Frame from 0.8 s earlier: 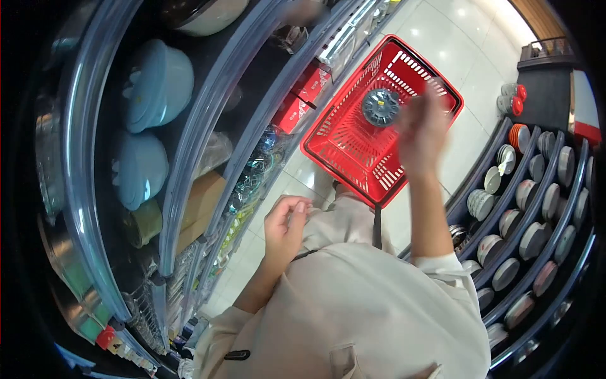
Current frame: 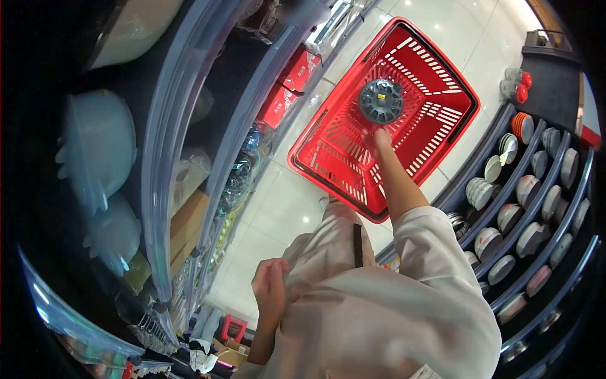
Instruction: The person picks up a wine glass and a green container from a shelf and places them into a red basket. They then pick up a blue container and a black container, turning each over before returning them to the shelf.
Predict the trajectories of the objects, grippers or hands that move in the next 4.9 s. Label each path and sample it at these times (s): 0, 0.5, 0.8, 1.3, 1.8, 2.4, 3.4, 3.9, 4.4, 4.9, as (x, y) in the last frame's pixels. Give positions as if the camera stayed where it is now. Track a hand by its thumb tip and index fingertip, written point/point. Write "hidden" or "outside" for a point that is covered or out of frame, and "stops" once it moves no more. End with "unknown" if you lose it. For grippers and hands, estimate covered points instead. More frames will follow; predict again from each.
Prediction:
dark green plastic-wrapped container: (381, 101) (383, 100) (379, 113) (382, 136) (230, 301) (197, 322) (145, 307) (143, 304) stops
left hand: (276, 265)/(282, 263) (271, 263)/(277, 258) (271, 264)/(277, 258) (266, 267)/(272, 258) (247, 333)/(183, 301) (197, 332)/(182, 314) (184, 346)/(174, 331) (182, 343)/(178, 330) (172, 300)/(170, 288) (128, 268)/(131, 252)
right hand: (372, 130)/(377, 122) (376, 125)/(375, 125) (374, 133)/(375, 134) (374, 170)/(374, 170) (285, 286)/(277, 279) (230, 331)/(196, 328) (156, 322)/(134, 324) (149, 326)/(122, 319) (225, 290)/(207, 278) (273, 282)/(265, 268)

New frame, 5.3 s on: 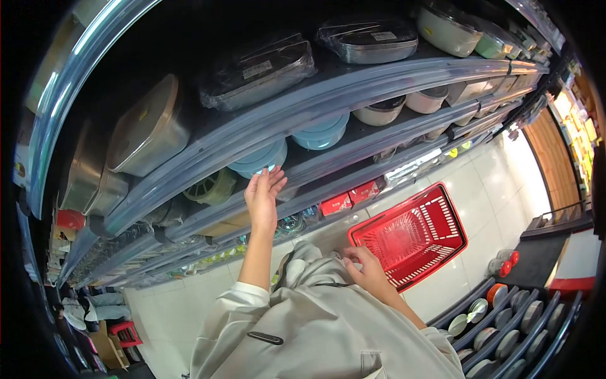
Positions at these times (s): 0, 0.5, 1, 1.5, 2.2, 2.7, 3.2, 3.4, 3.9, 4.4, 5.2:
light blue lidded container: (259, 159) (259, 165) (248, 187) (222, 229) (226, 255) (308, 257) (400, 253) (393, 247) (383, 241) (378, 250) (383, 248)
left hand: (264, 170)/(272, 168) (260, 187)/(269, 183) (245, 228)/(254, 222) (206, 265)/(212, 262) (206, 282)/(212, 285) (285, 294)/(291, 295) (342, 282)/(345, 281) (340, 278)/(340, 276) (290, 281)/(288, 281) (281, 282)/(279, 284) (292, 269)/(293, 266)
right hand: (347, 261)/(348, 251) (341, 269)/(342, 258) (316, 278)/(317, 273) (257, 284)/(259, 282) (229, 294)/(238, 274) (310, 284)/(311, 272) (403, 270)/(402, 268) (401, 257)/(402, 257) (393, 247)/(394, 245) (391, 252)/(389, 251) (342, 237)/(342, 232)

